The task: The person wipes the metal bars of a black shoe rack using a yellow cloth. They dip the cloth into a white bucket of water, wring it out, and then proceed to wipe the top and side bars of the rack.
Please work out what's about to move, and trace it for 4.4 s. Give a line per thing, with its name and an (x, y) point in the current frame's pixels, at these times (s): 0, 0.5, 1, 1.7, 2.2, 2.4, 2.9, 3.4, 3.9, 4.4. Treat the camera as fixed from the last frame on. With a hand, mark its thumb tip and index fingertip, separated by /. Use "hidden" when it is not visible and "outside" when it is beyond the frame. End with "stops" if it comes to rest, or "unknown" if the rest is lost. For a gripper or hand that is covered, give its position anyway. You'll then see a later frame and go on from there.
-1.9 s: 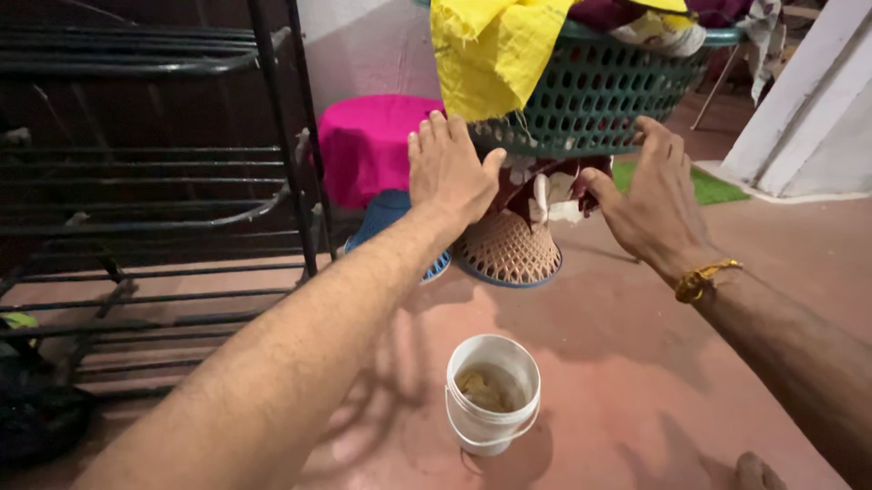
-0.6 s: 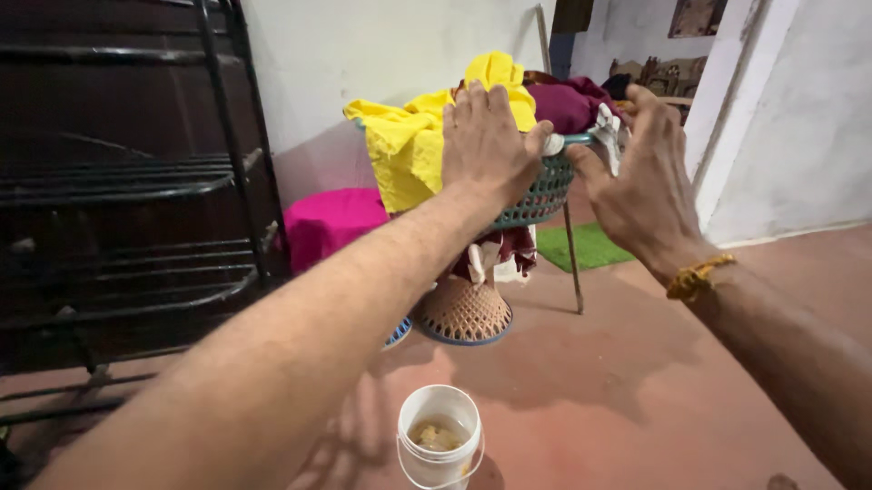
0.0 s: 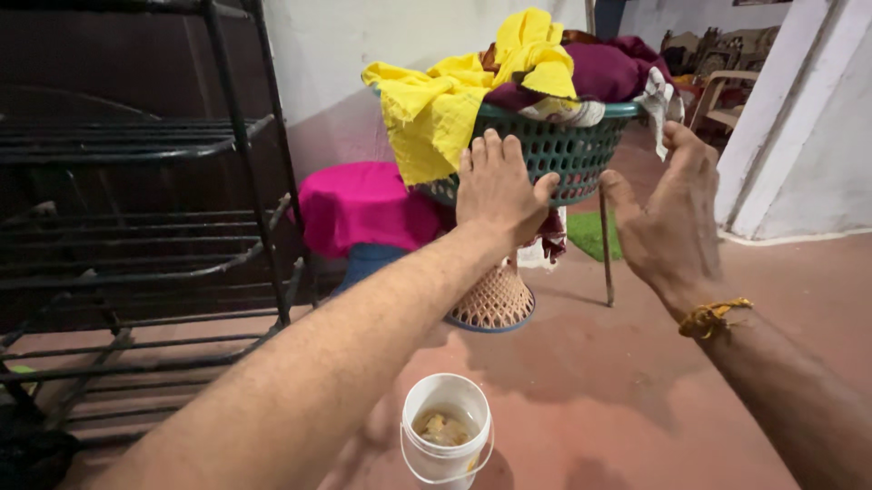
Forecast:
left hand: (554, 176)/(506, 133) (612, 51)/outside outside outside outside outside (446, 117)/(371, 65) (415, 256)/(362, 221) (416, 330)/(372, 302) (401, 377)/(366, 353)
right hand: (606, 177)/(669, 129) (694, 85)/(804, 1) outside outside outside outside (466, 168)/(528, 74) (467, 286)/(509, 234) (453, 356)/(488, 314) (452, 388)/(485, 353)

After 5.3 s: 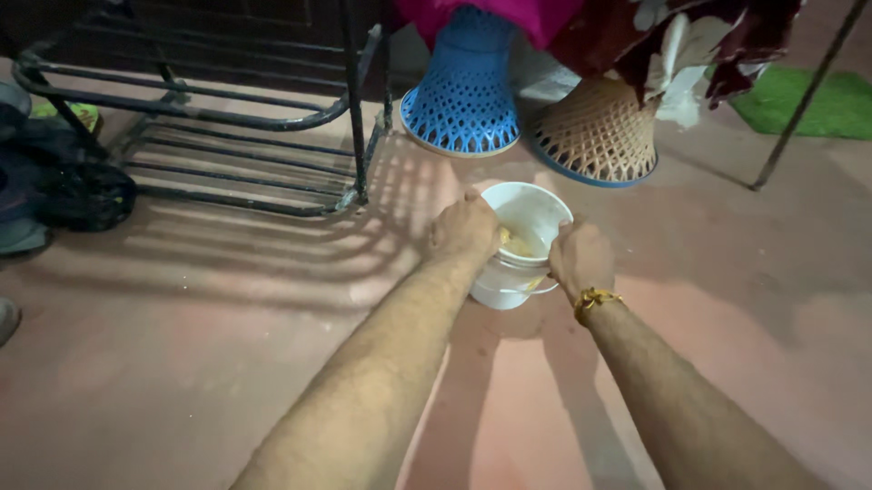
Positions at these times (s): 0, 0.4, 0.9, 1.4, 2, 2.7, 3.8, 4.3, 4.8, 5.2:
white plastic bucket: (519, 248) (509, 240) (506, 242) (511, 237) stops
pale yellow cleaning cloth: (512, 241) (512, 241) (512, 241) hidden hidden (516, 162) (522, 187) (525, 189) (511, 185) (503, 182)
left hand: (489, 226)/(468, 203) (480, 219)/(465, 193) (476, 194)/(469, 187) (484, 197)/(469, 184) (532, 199)/(534, 183) (519, 206)/(514, 172) (530, 192)/(520, 153) (536, 209)/(533, 166) (528, 213)/(534, 164) (518, 185)/(516, 172)
right hand: (563, 219)/(562, 233) (555, 216)/(556, 228) (511, 204)/(510, 192) (491, 227)/(491, 219) (507, 224)/(508, 203) (552, 184)/(541, 153) (530, 201)/(517, 182) (514, 221)/(511, 211) (520, 207)/(516, 206) (514, 221)/(507, 214)

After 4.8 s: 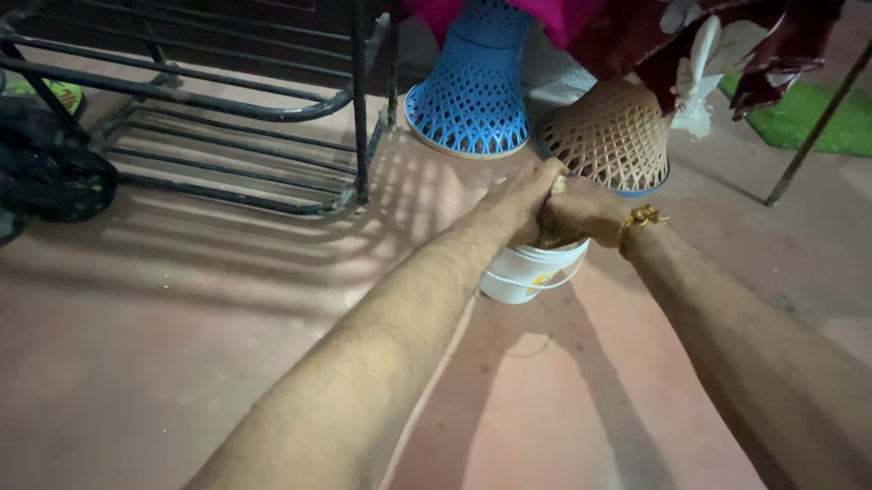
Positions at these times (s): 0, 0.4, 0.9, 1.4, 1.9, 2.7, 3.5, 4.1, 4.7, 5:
pale yellow cleaning cloth: (555, 199) (553, 196) (543, 207) (539, 210) (581, 181) (559, 168) (565, 160) (566, 158) (574, 157) (578, 156)
left hand: (554, 223)/(564, 170) (544, 191)/(543, 176) (528, 200)/(536, 191) (526, 207)/(534, 189) (549, 192)/(588, 145) (554, 198)/(555, 169) (529, 192)/(545, 187) (567, 164)/(576, 146) (560, 189)/(605, 104) (592, 166)/(621, 106)
right hand: (544, 215)/(539, 214) (539, 231)/(531, 223) (538, 220)/(553, 211) (534, 220)/(550, 215) (562, 198)/(576, 205) (544, 211)/(568, 207) (566, 176)/(593, 176) (558, 196)/(576, 199) (562, 203)/(574, 199) (569, 178)/(576, 188)

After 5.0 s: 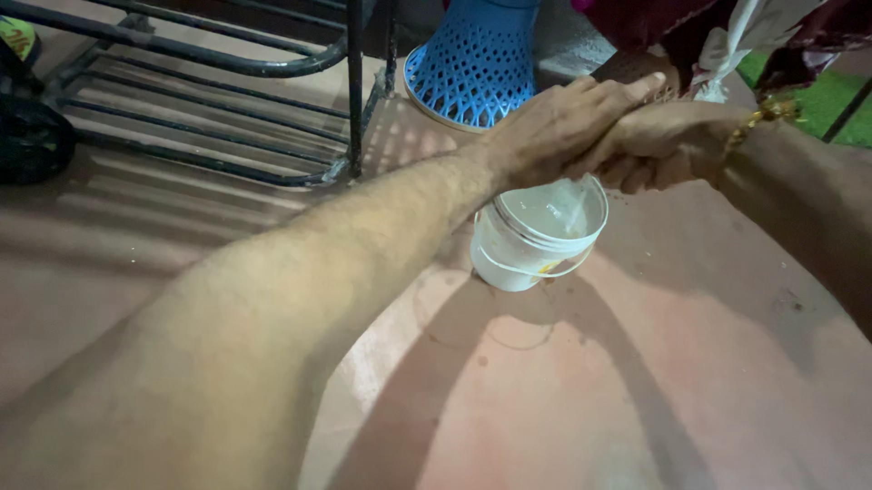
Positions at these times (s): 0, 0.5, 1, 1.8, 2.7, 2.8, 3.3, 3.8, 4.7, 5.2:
pale yellow cleaning cloth: (590, 137) (599, 135) (591, 134) (588, 155) outside outside hidden hidden hidden hidden
left hand: (606, 148)/(647, 78) (573, 177)/(580, 153) (556, 179)/(564, 162) (567, 201)/(571, 164) outside unknown
right hand: (578, 162)/(585, 173) (576, 186)/(581, 173) (570, 171)/(609, 154) (584, 166)/(601, 133) outside outside unknown

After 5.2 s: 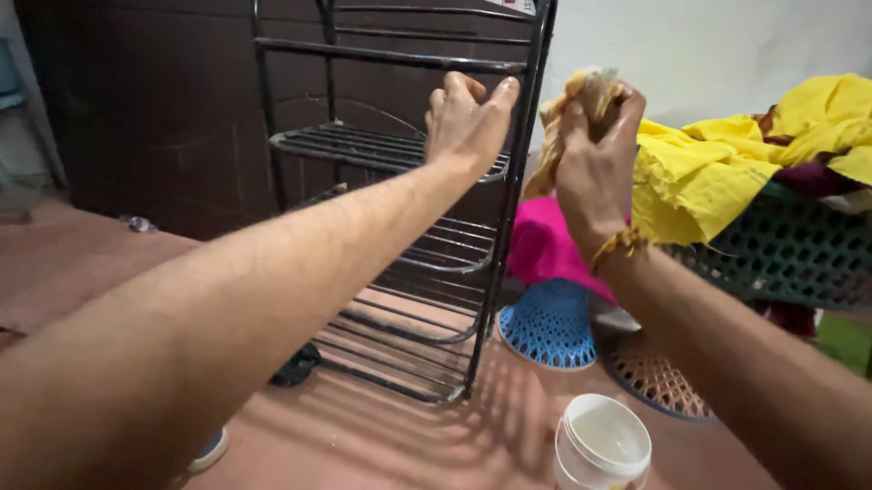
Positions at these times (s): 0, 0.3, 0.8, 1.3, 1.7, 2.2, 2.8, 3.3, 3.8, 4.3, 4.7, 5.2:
pale yellow cleaning cloth: (572, 120) (552, 118) (567, 51) (539, 29) (539, 44) (478, 57) (488, 68) (475, 67) (447, 57) (475, 70) (443, 74) (469, 71)
left hand: (513, 82)/(476, 92) (528, 89)/(489, 85) (500, 36)/(462, 27) (487, 77)/(460, 55) (500, 65)/(477, 49) (467, 67)/(468, 79) (455, 60)/(464, 47) (458, 54)/(439, 68) (442, 56)/(432, 67) (445, 45)/(429, 70) (425, 66)/(420, 74) (442, 47)/(428, 68)
right hand: (575, 108)/(596, 91) (545, 106)/(570, 81) (555, 44)/(584, 16) (541, 36)/outside (531, 51)/(549, 27) (478, 49)/(478, 21) (485, 59)/(495, 45) (474, 61)/(475, 49) (444, 60)/(439, 28) (469, 67)/(470, 33) (429, 50)/(422, 19) (470, 74)/(466, 28)

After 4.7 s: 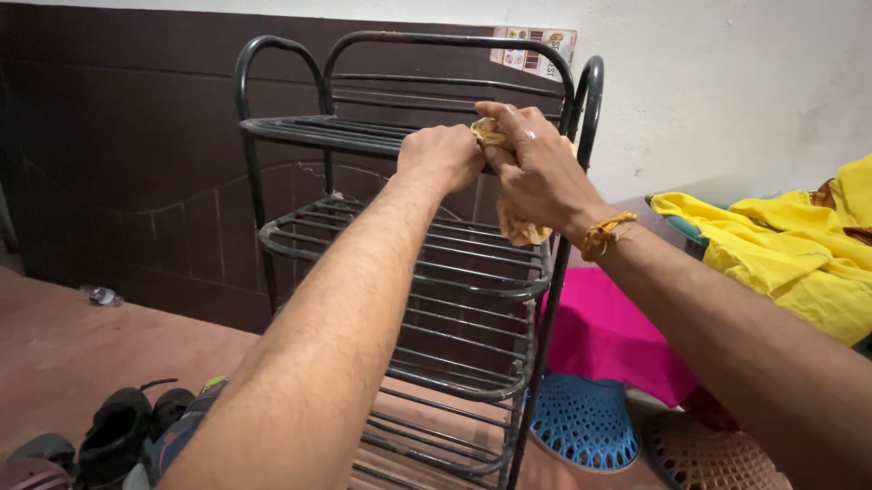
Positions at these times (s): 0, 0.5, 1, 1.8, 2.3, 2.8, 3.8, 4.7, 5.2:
pale yellow cleaning cloth: (510, 174) (547, 173) (508, 164) (538, 192) (513, 196) (575, 161) (589, 144) (594, 155) (578, 189)
left hand: (472, 152)/(463, 157) (496, 132)/(473, 152) (484, 154)/(466, 156) (492, 131)/(470, 152) (486, 146)/(469, 153) (508, 137)/(467, 163) stops
right hand: (492, 147)/(482, 108) (547, 176)/(546, 122) (498, 154)/(490, 110) (546, 167)/(545, 122) (515, 168)/(502, 126) (611, 103)/(617, 68) (619, 81)/(640, 51) (601, 71)/(632, 40) (582, 115)/(619, 101)

